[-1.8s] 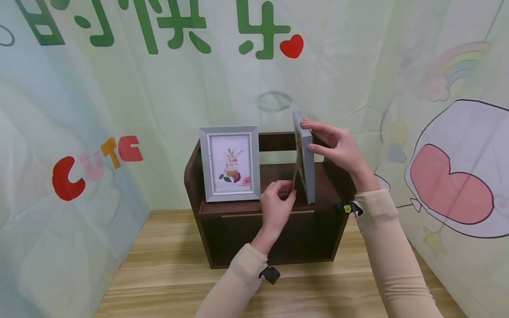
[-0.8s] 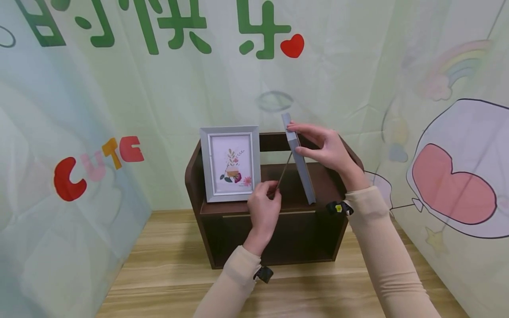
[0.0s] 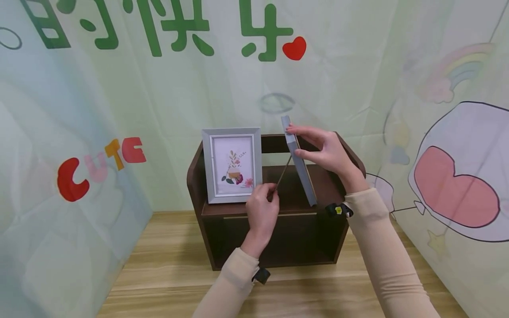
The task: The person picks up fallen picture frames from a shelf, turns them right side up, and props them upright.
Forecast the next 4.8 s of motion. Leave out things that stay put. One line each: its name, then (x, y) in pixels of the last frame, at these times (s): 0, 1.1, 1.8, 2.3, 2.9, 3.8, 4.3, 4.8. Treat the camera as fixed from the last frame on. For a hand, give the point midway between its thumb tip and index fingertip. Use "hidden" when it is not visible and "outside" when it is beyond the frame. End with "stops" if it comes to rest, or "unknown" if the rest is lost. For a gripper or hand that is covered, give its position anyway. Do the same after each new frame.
left hand: (267, 188) (286, 180) (297, 181) (295, 177) (283, 174) (273, 171) stops
right hand: (283, 143) (292, 144) (289, 151) (289, 152) (292, 152) (302, 155) (308, 159) (316, 162)

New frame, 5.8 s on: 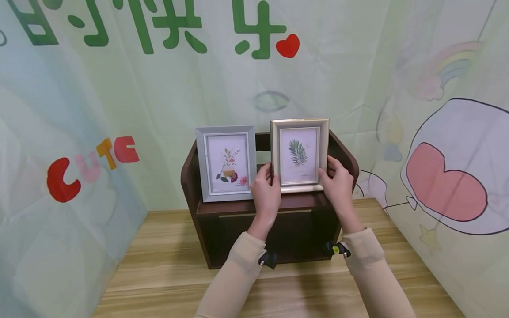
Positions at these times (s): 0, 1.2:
left hand: (265, 168) (256, 182)
right hand: (313, 162) (314, 175)

